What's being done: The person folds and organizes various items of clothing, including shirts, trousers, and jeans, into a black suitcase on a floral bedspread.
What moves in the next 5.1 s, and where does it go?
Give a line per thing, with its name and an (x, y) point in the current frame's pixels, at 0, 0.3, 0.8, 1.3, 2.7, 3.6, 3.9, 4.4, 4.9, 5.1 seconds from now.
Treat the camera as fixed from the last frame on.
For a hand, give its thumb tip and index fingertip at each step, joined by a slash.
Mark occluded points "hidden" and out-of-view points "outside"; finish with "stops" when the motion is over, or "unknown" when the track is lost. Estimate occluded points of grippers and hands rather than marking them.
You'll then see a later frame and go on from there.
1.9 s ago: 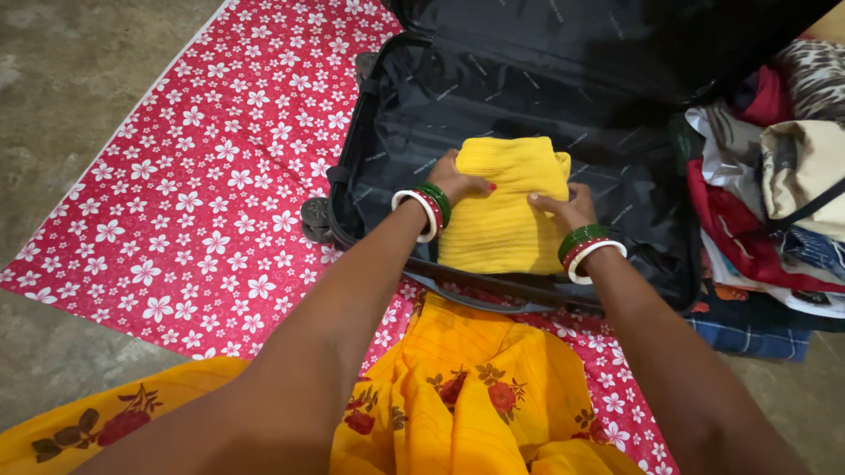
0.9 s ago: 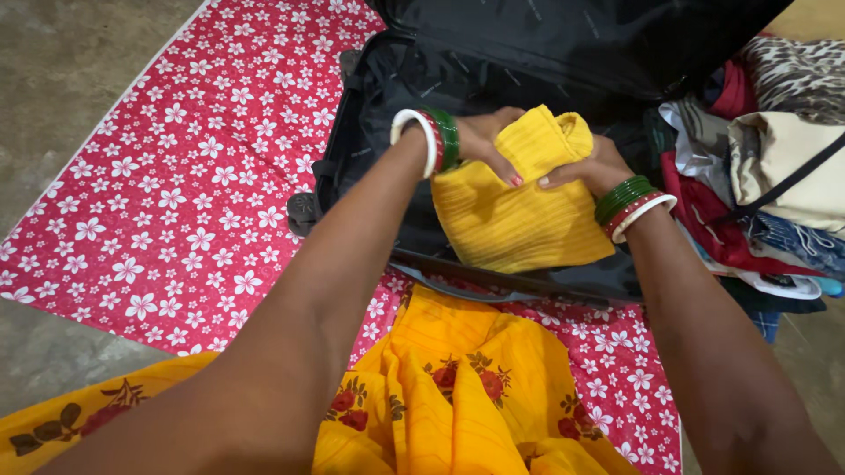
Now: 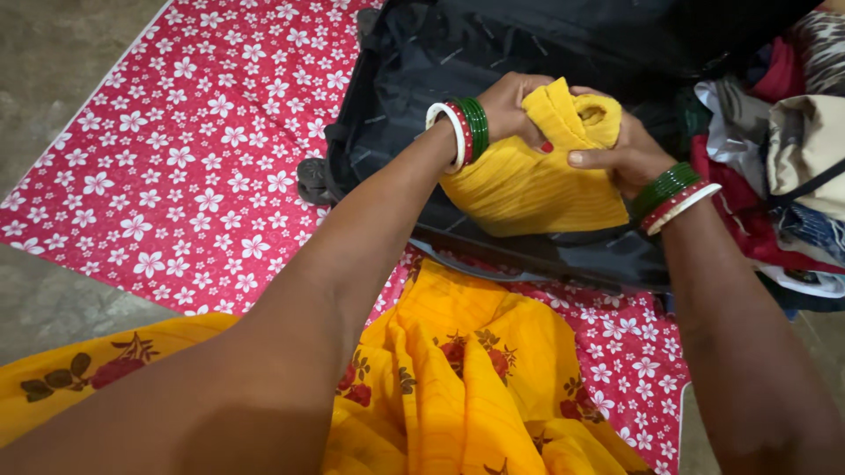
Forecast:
yellow ribbed sweater: (539, 172) (537, 170) (541, 166) (541, 160) (510, 153) (511, 163) (498, 177) (505, 176) (501, 179) (507, 178)
left hand: (547, 148)/(569, 114) (545, 147)/(567, 112) (545, 137)/(568, 101) (552, 127)/(568, 92) (485, 127)/(492, 133) (444, 97)/(416, 73) (483, 136)/(487, 80) (491, 184)/(490, 153) (477, 158)/(474, 145) (442, 131)/(440, 119)
right hand: (572, 161)/(570, 93) (571, 159)/(567, 93) (575, 163)/(565, 100) (572, 161)/(570, 108) (490, 173)/(526, 122) (624, 158)/(644, 143) (590, 154)/(622, 121) (577, 160)/(591, 136) (547, 182)/(553, 154) (582, 169)/(589, 157)

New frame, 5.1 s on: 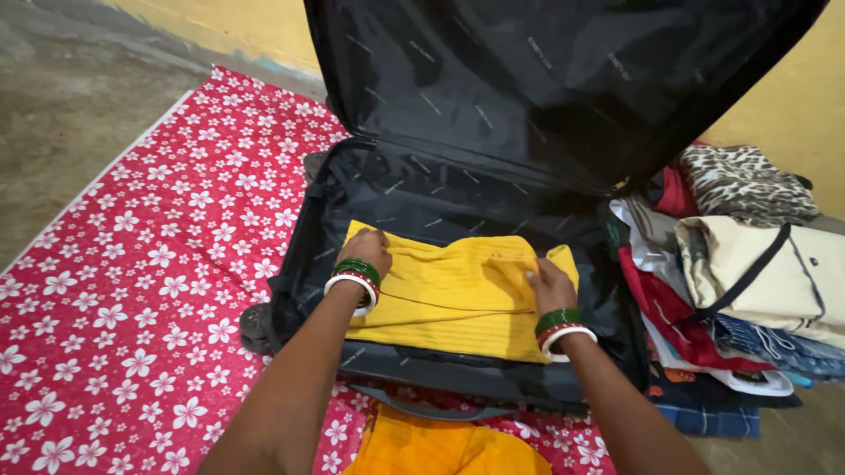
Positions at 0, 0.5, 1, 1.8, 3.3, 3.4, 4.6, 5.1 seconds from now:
yellow ribbed sweater: (456, 293) (453, 293) (454, 299) (462, 302) (448, 287) (446, 286) stops
left hand: (388, 255)/(386, 244) (382, 259)/(371, 247) (406, 240)/(404, 241) (379, 264)/(366, 262) (376, 260)/(364, 249) (374, 258)/(360, 251) (412, 248)/(410, 217) (380, 248)/(379, 228)
right hand: (523, 278)/(527, 266) (471, 274)/(477, 267) (411, 285)/(417, 243) (389, 325)/(386, 277) (503, 314)/(497, 283) (508, 306)/(503, 282) (533, 281)/(569, 253) (526, 289)/(555, 267)

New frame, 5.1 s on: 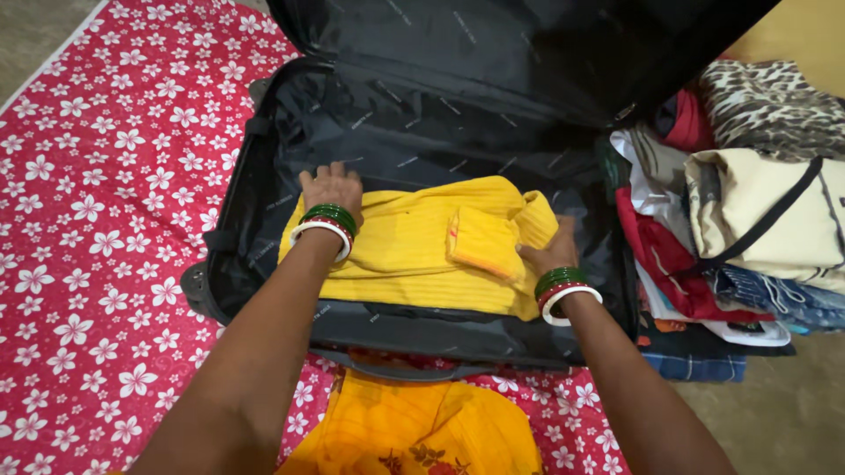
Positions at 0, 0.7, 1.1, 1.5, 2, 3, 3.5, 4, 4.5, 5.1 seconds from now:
yellow ribbed sweater: (422, 245) (440, 244) (437, 239) (444, 239) (441, 231) (442, 225) (458, 240) (434, 238) (433, 234) (426, 226)
left hand: (350, 210)/(347, 185) (403, 203)/(398, 161) (405, 249)/(403, 205) (432, 262)/(429, 239) (462, 283)/(472, 244) (464, 284)/(474, 241) (471, 278)/(475, 247) (466, 289)/(476, 258) (443, 209)/(457, 216) (450, 238)/(450, 227)
right hand: (519, 249)/(551, 223) (547, 257)/(593, 207) (493, 270)/(506, 239) (521, 266)/(516, 245) (568, 239)/(578, 226) (524, 257)/(535, 237) (551, 270)/(572, 250) (510, 251)/(541, 213) (459, 251)/(478, 209) (466, 242)/(480, 198)

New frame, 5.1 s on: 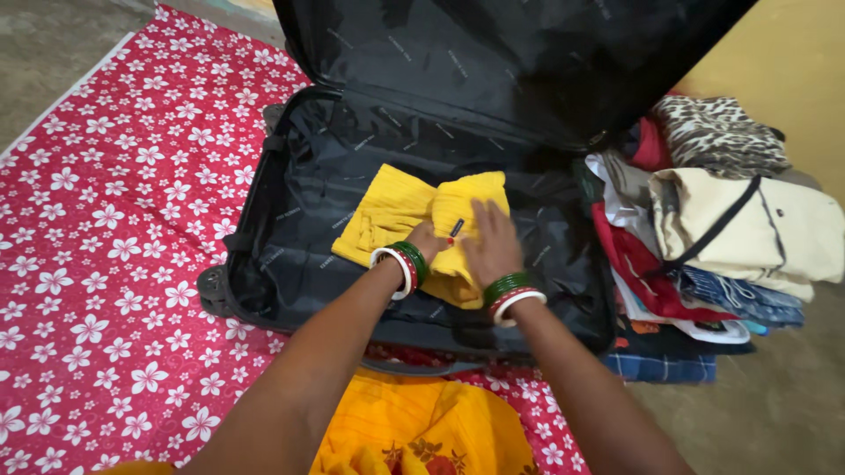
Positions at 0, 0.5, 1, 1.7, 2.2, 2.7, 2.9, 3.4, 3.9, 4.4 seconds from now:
yellow ribbed sweater: (429, 227) (425, 212) (429, 210) (432, 239) (428, 224) (429, 235) (440, 233) (432, 203) (663, 182) outside
left hand: (449, 239)/(450, 231) (428, 217)/(417, 197) (425, 235)/(417, 204) (336, 227)/(325, 212) (435, 258)/(436, 224) (447, 243)/(424, 215) (434, 230)/(418, 226) (427, 238)/(420, 213) (536, 259)/(531, 202) (584, 285)/(583, 227)
right hand: (466, 239)/(478, 201) (432, 237)/(446, 193) (434, 235)/(449, 191) (436, 275)/(452, 219) (432, 264)/(444, 216) (483, 229)/(495, 211) (493, 226)/(503, 232) (446, 225)/(465, 190) (726, 201)/(707, 107) outside

